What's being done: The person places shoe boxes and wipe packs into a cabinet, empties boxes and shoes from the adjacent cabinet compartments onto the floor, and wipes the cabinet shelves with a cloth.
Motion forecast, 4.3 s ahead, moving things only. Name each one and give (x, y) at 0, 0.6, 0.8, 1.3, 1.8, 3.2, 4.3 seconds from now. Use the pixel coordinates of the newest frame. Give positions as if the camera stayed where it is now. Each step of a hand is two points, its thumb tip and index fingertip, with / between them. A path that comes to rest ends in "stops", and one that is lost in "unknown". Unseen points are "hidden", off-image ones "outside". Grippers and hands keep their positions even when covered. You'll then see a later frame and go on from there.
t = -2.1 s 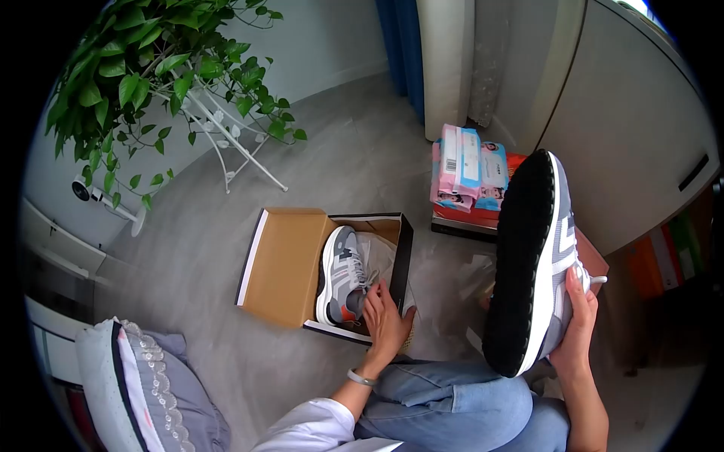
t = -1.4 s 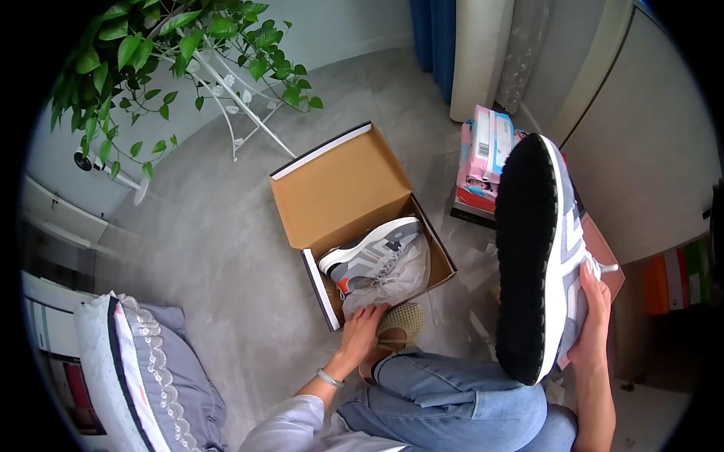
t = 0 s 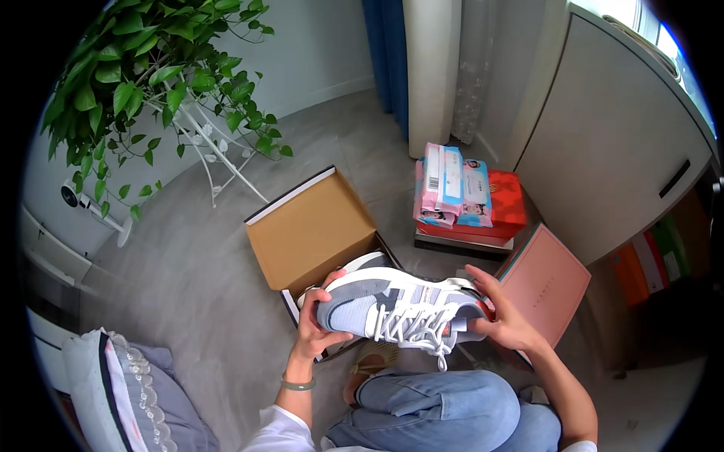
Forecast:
grey and white sneaker: (402, 307) (398, 296) (401, 304) (351, 284) (364, 314) hidden hidden
black patterned shoe box: (328, 251) (328, 251) (328, 251) (328, 251) (328, 251) (328, 251) (360, 300)
left hand: (350, 340)/(325, 296) (327, 299)/(321, 277) (351, 333)/(324, 282) (328, 327)/(315, 318) (333, 352)/(318, 330) (249, 287)/(271, 287) (295, 334)/(311, 323)
right hand: (473, 324)/(467, 275) (464, 303)/(485, 256) (471, 290)/(483, 262) (485, 280)/(481, 263) (477, 290)/(473, 272) (476, 295)/(466, 284) (401, 299)/(411, 290)

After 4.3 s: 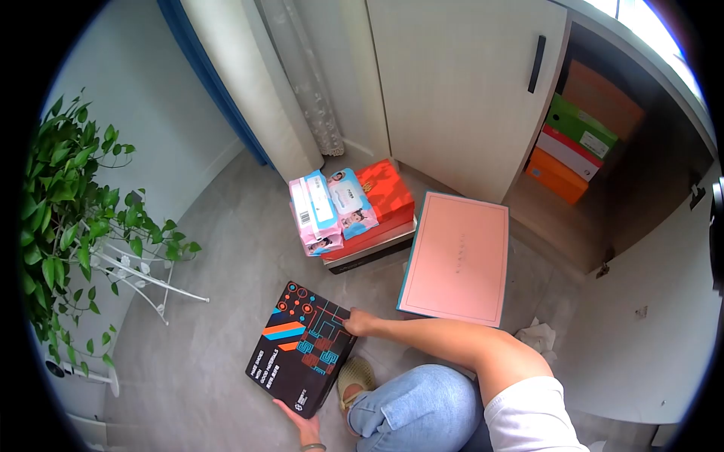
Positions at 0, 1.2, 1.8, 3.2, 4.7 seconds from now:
black patterned shoe box: (302, 348) (297, 349) (287, 318) (649, 138) (607, 68)
left hand: (274, 401)/(285, 385) (265, 399)/(278, 382) (232, 399)/(239, 379) (446, 313)/(455, 302) (467, 274)/(468, 270)
right hand: (341, 328)/(348, 314) (348, 322)/(352, 322) (376, 322)/(364, 272) (658, 205)/(645, 184) (646, 102)/(636, 104)

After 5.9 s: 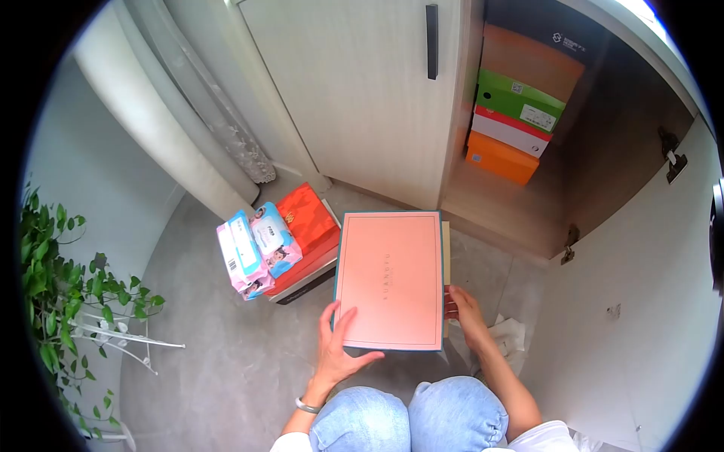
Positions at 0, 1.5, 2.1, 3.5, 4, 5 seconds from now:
pink shoe box with teal trim: (390, 279) hidden (386, 276) (455, 278) (563, 237) (551, 208)

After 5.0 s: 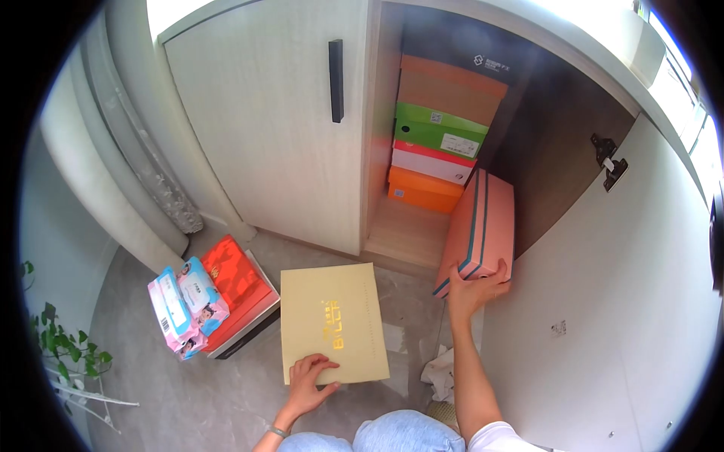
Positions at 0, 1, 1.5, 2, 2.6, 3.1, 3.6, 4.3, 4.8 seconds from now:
pink shoe box with teal trim: (478, 235) (436, 295) (433, 330) (430, 335) stops
gold shoe box: (333, 323) (333, 323) (334, 321) (332, 322) (338, 333) (348, 282) (507, 265) (490, 211) (496, 183)
left hand: (338, 387)/(335, 368) (335, 385)/(332, 367) (290, 358)/(276, 349) (278, 344)/(299, 338) (299, 377)/(281, 349) (293, 413)/(301, 360) (384, 350)/(384, 317) (342, 339)/(358, 331) (350, 344)/(364, 338)
right hand: (460, 264)/(504, 259) (427, 367)/(470, 349) (440, 397)/(475, 371) (373, 366)/(384, 355) (387, 380)/(385, 373) (463, 398)/(439, 351) (573, 340)/(622, 303) (471, 207)/(516, 199) (480, 206)/(498, 205)

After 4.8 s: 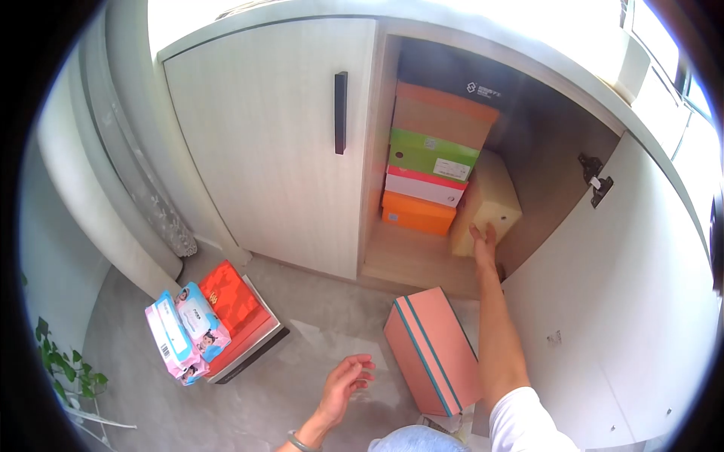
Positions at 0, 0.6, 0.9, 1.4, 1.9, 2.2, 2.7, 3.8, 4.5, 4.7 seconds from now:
pink shoe box with teal trim: (432, 350) (434, 349) (437, 335) (542, 240) (522, 157) (506, 149) stops
red shoe box: (230, 311) (230, 311) (230, 311) (230, 311) (230, 311) (230, 311) (230, 311) (230, 311) (218, 321) (234, 339)
black lidless box with canvas shoes: (251, 354) (251, 354) (251, 354) (251, 354) (251, 354) (251, 354) (251, 354) (251, 354) (239, 349) (253, 371)
pink and blue wipe packs: (185, 331) (185, 331) (185, 331) (185, 331) (185, 331) (185, 331) (185, 331) (243, 382) (290, 406) (290, 406)
left hand: (357, 367)/(369, 360) (356, 373)/(368, 366) (356, 379)/(366, 369) (351, 371)/(360, 364) (354, 368)/(362, 360) (357, 370)/(365, 363) (356, 391)/(358, 382) (248, 417)/(226, 394) (164, 339)/(184, 334) (177, 356)/(194, 354)
right hand: (472, 227)/(489, 225) (438, 422)/(486, 379) (439, 385)/(477, 360) (528, 290)/(581, 293) (500, 173)/(529, 159) (480, 190)/(486, 183) (367, 285)/(359, 278) (272, 400)/(270, 378) (234, 290)/(248, 296) (263, 312)/(271, 319)

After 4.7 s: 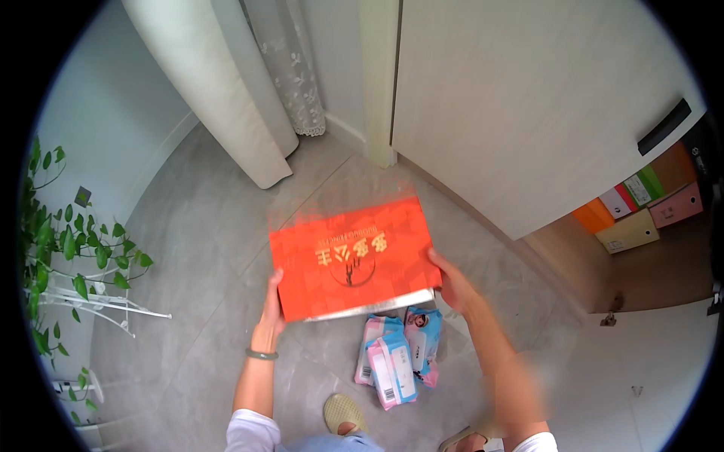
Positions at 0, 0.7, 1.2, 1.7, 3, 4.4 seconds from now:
red shoe box: (354, 258) (276, 369) (272, 373) (309, 308) (354, 273) (479, 309)
black lidless box with canvas shoes: (371, 306) (369, 280) (369, 280) (369, 280) (378, 323) hidden
left hand: (276, 268)/(295, 265) (202, 376)/(214, 352) (209, 379)/(221, 358) (226, 317)/(245, 298) (278, 278)/(296, 273) (407, 317)/(416, 307)
right hand: (431, 250)/(419, 252) (317, 407)/(361, 351) (307, 409)/(351, 352) (374, 330)/(401, 288) (426, 267)/(417, 257) (547, 335)/(545, 320)

